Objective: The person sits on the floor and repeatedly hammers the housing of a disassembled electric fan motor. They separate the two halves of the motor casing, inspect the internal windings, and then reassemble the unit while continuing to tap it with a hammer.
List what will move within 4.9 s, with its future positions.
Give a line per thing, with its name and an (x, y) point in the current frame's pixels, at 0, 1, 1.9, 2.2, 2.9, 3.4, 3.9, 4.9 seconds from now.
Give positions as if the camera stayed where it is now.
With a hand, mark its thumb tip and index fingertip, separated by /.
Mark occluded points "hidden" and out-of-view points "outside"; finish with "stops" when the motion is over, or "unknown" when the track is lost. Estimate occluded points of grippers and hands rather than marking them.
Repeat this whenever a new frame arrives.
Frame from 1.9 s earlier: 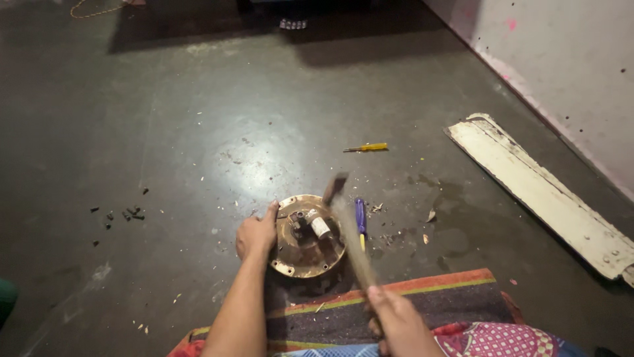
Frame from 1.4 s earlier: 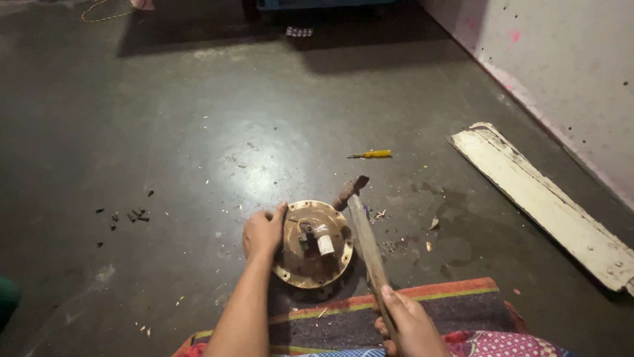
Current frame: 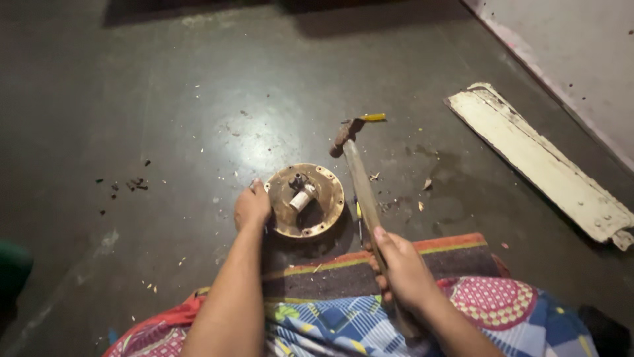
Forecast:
wooden-handled hammer: (369, 208) (371, 220) (372, 228) (365, 235) (367, 232) (374, 212) (382, 223) (365, 231)
left hand: (258, 180)/(256, 193) (280, 211)/(278, 226) (283, 213)/(281, 222) (286, 213)/(284, 222) (268, 200)/(261, 217) (259, 200)/(260, 215) stops
right hand: (381, 230)/(367, 250) (379, 232)/(369, 251) (382, 238)/(370, 258) (372, 242)/(365, 264) (374, 241)/(363, 263) (372, 238)/(365, 258) (392, 235)/(375, 255) (370, 239)/(356, 262)

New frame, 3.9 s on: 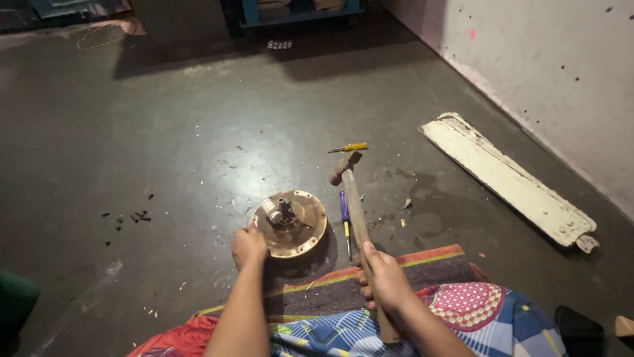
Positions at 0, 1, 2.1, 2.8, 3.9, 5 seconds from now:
round fan motor housing: (289, 224) (289, 224) (284, 221) (285, 222) (283, 222) (283, 196)
wooden-handled hammer: (361, 233) (346, 242) (354, 218) (369, 232) (369, 209) (369, 209)
left hand: (252, 221)/(249, 233) (251, 223)/(250, 237) (246, 221)/(247, 240) (248, 219)/(247, 232) (244, 214)/(246, 226) (239, 187)/(249, 183)
right hand: (370, 243)/(357, 264) (351, 249)/(341, 272) (361, 247)/(350, 265) (373, 240)/(362, 259) (304, 234)/(308, 233) (312, 219)/(318, 201)

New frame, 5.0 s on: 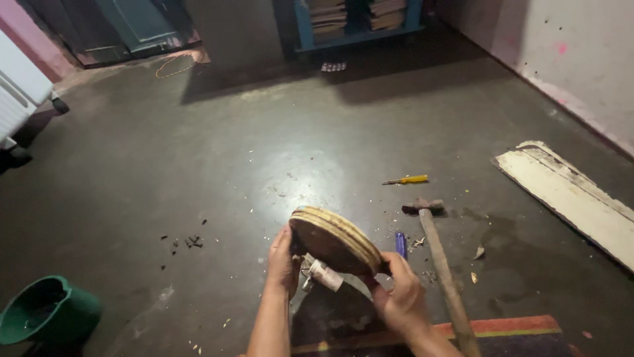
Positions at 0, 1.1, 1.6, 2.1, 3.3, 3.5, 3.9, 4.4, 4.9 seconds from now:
round fan motor housing: (335, 243) (342, 254) (344, 263) (343, 266) (337, 263) (341, 260) (335, 256) (330, 253) (329, 256)
wooden-handled hammer: (444, 276) (444, 276) (444, 276) (444, 276) (401, 265) (401, 283) (404, 281) (412, 251) (403, 277)
left hand: (289, 227)/(299, 222) (307, 228)/(306, 230) (310, 243)/(305, 251) (307, 248)/(302, 253) (300, 245)/(295, 253) (302, 242)/(299, 262) (295, 242)/(291, 270) (290, 242)/(286, 270) (289, 245)/(286, 273)
right hand: (368, 276)/(377, 255) (369, 283)/(368, 274) (373, 282)/(372, 279) (384, 267)/(395, 263) (408, 295)/(415, 316) (407, 321)/(412, 335) (412, 321)/(412, 333) (415, 315)/(414, 322) (410, 319)/(407, 335)

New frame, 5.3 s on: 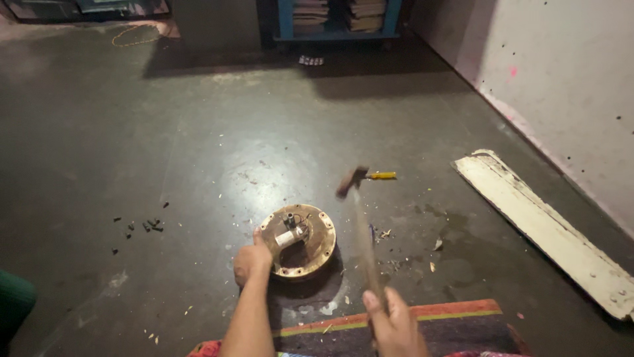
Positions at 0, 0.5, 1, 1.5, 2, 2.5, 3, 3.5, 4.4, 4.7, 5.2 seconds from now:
wooden-handled hammer: (369, 258) (364, 257) (374, 259) (387, 269) (369, 267) (348, 273) (368, 256) (364, 256) (362, 258) (408, 254) (402, 253)
left hand: (257, 228)/(251, 256) (254, 229)/(251, 255) (257, 230)/(258, 252) (271, 239)/(275, 258) (267, 229)/(264, 245) (266, 236)/(267, 257) (265, 236)/(266, 258) (262, 237)/(263, 260) (264, 236)/(264, 257) (266, 236)/(265, 257) (269, 235)/(260, 237)
right hand: (371, 298)/(369, 307) (369, 301)/(374, 311) (376, 288)/(376, 306) (383, 286)/(379, 304) (368, 293)/(369, 312) (352, 298)/(348, 313) (369, 291)/(364, 309) (364, 292)/(363, 308) (361, 292)/(367, 303) (400, 277)/(417, 278) (357, 246)/(365, 242)

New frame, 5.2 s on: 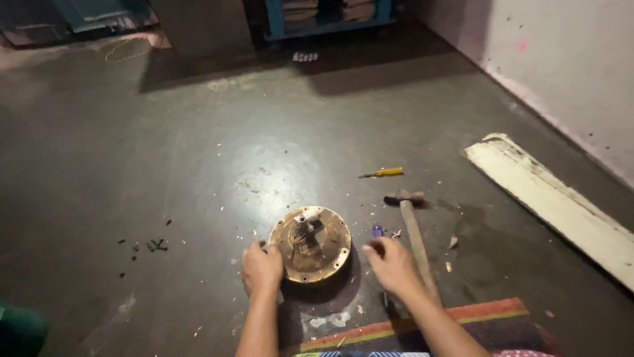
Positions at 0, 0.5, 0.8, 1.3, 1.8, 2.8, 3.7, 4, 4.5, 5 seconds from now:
round fan motor housing: (310, 245) (303, 237) (307, 227) (309, 228) (313, 229) (314, 245) (316, 245) (318, 242) (314, 239) (314, 229)
wooden-handled hammer: (420, 258) (420, 258) (420, 258) (420, 258) (420, 258) (413, 255) (414, 256) (414, 256) (410, 248) (426, 226)
left hand: (272, 245)/(264, 247) (252, 228)/(265, 239) (254, 216)/(274, 224) (263, 210)/(278, 209) (271, 230)/(277, 210) (277, 213)/(267, 247) (271, 217)/(277, 236) (270, 219)/(277, 239) (264, 224)/(270, 251) (264, 227)/(271, 254)
right hand: (366, 248)/(374, 243) (330, 243)/(337, 227) (347, 243)/(342, 217) (356, 252)/(345, 228) (359, 250)/(349, 236) (405, 271)/(431, 265) (359, 237)/(351, 243) (363, 231)/(355, 236) (392, 243)/(413, 244) (421, 241)/(418, 254)

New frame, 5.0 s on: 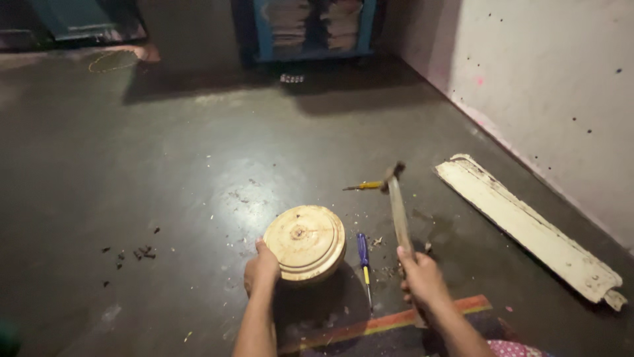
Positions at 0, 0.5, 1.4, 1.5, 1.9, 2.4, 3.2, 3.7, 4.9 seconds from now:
round fan motor housing: (303, 242) (306, 245) (301, 244) (303, 244) (302, 248) (302, 248) (305, 246) (300, 240) (312, 262)
wooden-handled hammer: (403, 236) (397, 260) (401, 270) (428, 233) (400, 270) (414, 256) (403, 254) stops
left hand: (257, 240)/(261, 267) (259, 240)/(264, 266) (255, 242)/(260, 267) (255, 241)/(261, 267) (254, 240)/(259, 268) (256, 238)/(260, 265) (261, 241)/(270, 257) (255, 233)/(282, 225) (273, 249)/(277, 240)
right hand: (400, 249)/(396, 262) (410, 299)/(407, 311) (409, 297)/(402, 322) (442, 284)/(433, 301) (396, 295)/(392, 313) (408, 267)/(425, 270) (336, 249)/(338, 243) (344, 257)/(339, 235) (351, 266)/(346, 249)

